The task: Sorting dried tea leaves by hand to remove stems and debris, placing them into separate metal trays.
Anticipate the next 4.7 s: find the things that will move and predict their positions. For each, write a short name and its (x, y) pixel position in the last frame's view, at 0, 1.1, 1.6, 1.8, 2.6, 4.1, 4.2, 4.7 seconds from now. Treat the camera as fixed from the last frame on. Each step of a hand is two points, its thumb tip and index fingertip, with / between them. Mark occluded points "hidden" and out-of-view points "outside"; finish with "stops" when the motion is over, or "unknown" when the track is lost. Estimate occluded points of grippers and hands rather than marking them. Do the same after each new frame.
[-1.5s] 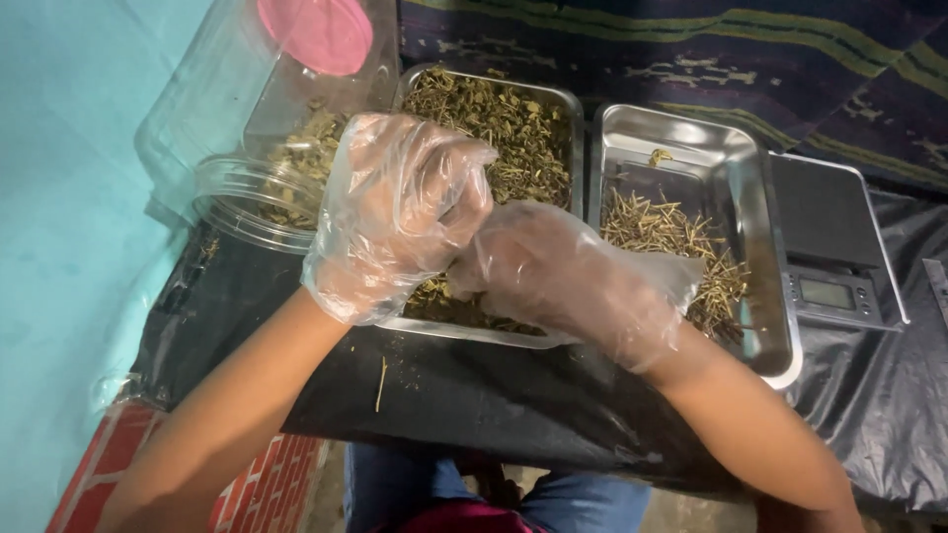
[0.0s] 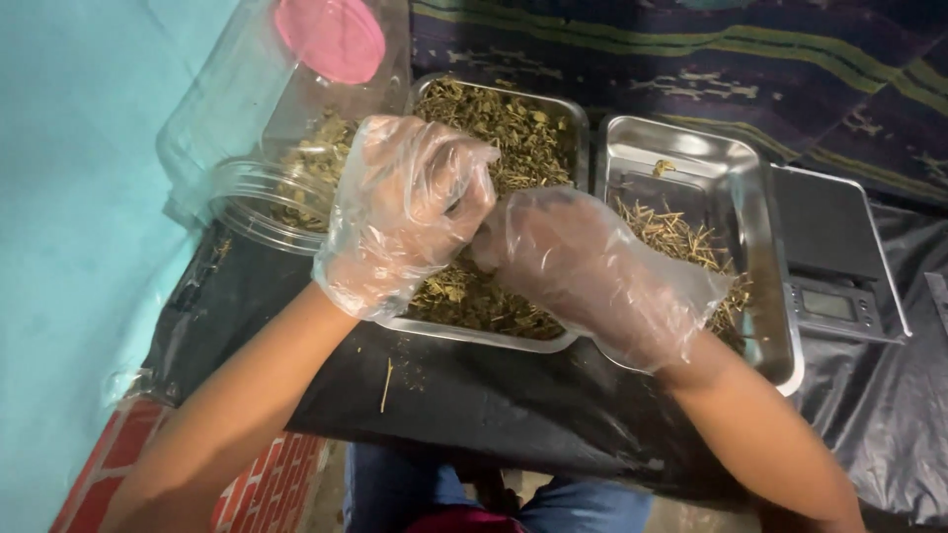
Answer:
thin dried tea stem: hidden hidden hidden hidden hidden (539, 273) (527, 239) (564, 218)
left hand: (466, 158)/(483, 158) (461, 159)/(483, 158) (462, 156)/(483, 158) (465, 154)/(485, 153) (461, 155)/(476, 150) (464, 180)/(479, 169) (470, 171)/(477, 163) (470, 175)/(480, 163)
right hand: (511, 250)/(524, 259) (550, 261)/(532, 196) (506, 244)/(477, 207) (488, 249)/(484, 177) (444, 254)/(441, 209) (533, 278)/(535, 256) (530, 268)/(526, 247) (572, 207)/(559, 206)

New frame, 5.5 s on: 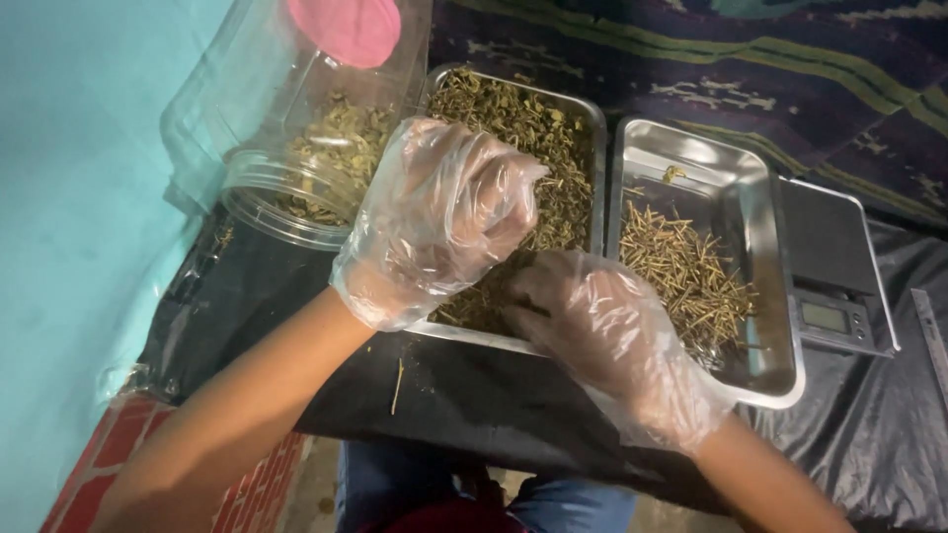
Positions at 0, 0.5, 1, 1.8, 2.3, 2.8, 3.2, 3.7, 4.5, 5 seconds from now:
left hand: (513, 179)/(529, 172) (505, 175)/(526, 174) (503, 200)/(520, 178) (507, 179)/(518, 180) (504, 174)/(528, 169) (505, 177)/(524, 166) (502, 179)/(520, 176) (501, 175)/(532, 166) (503, 174)/(532, 167) (515, 180)/(528, 173)
right hand: (527, 309)/(526, 287) (536, 282)/(525, 275) (636, 262)/(655, 216) (532, 290)/(483, 179) (553, 193)/(562, 184) (542, 223)/(542, 218) (503, 249)/(520, 246) (705, 194)/(694, 181) (727, 199)/(714, 209) (519, 250)/(529, 265)

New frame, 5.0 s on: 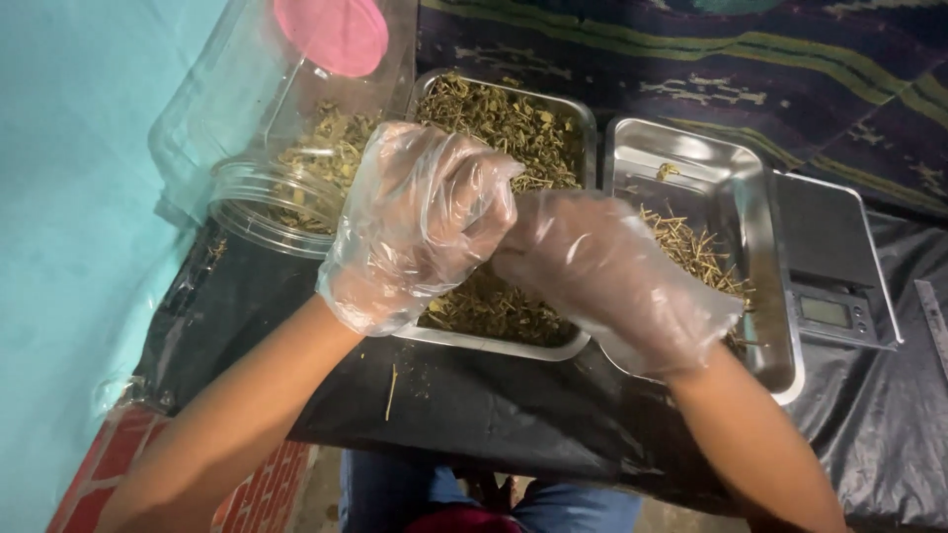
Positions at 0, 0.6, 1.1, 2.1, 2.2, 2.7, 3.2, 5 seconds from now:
right hand: (504, 246)/(515, 261) (598, 183)/(586, 179) (657, 183)/(681, 206) (531, 199)/(528, 203) (513, 220)/(522, 211) (514, 213)/(512, 195) (524, 201)/(541, 245) (514, 221)/(527, 219)

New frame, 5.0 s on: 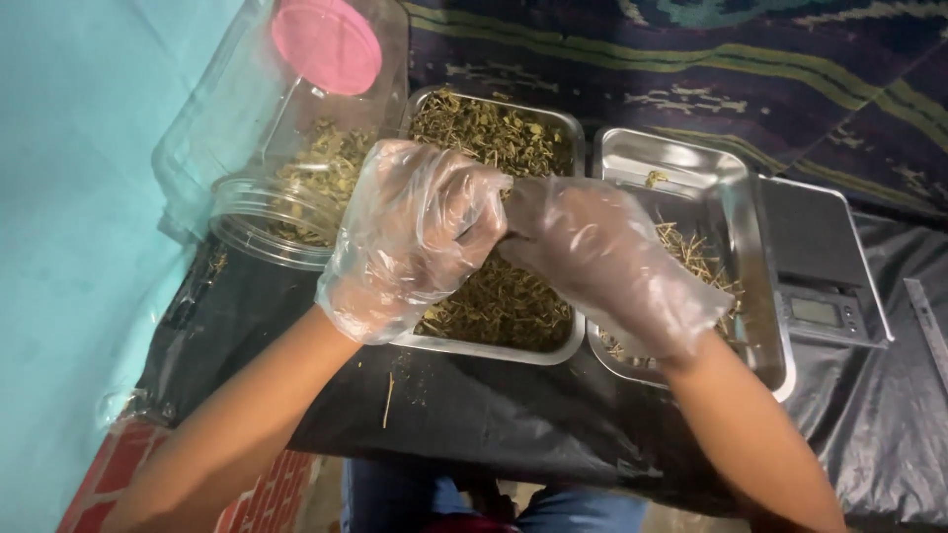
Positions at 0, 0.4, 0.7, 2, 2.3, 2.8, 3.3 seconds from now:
right hand: (506, 231)/(519, 229) (536, 218)/(540, 239) (646, 205)/(647, 226) (630, 192)/(622, 212) (591, 185)/(599, 204) (540, 228)/(543, 247) (675, 214)/(673, 230)

